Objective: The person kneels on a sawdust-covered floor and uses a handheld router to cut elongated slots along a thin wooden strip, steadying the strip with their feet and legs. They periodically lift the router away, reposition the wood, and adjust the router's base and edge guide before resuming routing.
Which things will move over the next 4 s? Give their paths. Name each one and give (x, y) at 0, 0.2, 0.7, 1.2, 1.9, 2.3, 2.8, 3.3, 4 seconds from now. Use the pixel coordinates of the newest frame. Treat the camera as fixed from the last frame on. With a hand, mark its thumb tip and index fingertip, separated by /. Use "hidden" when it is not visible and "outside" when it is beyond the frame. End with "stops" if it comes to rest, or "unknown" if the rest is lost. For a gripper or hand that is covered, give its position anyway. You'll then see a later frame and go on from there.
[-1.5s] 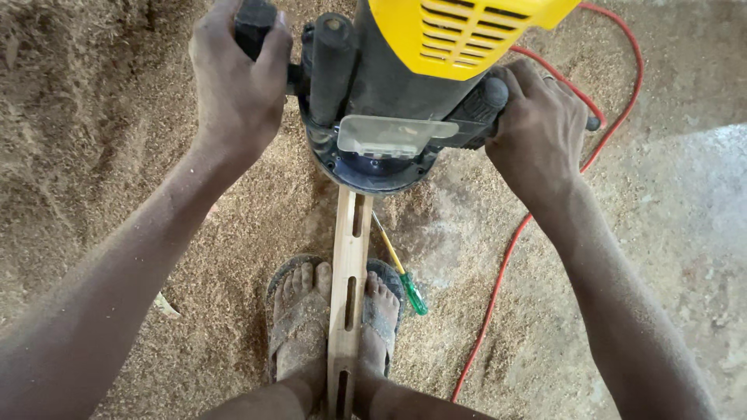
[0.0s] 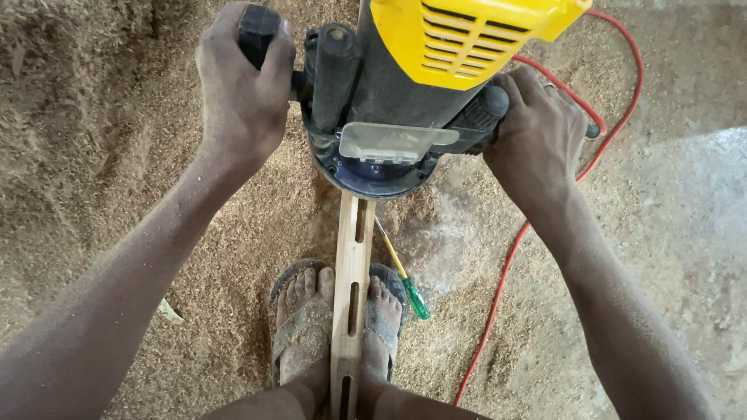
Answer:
right hand: (491, 126)/(495, 83) (491, 123)/(490, 82) (496, 132)/(493, 83) (495, 130)/(489, 81) (490, 125)/(490, 81) (487, 120)/(486, 77) (488, 124)/(487, 79) (490, 131)/(487, 70) (487, 118)/(481, 75)

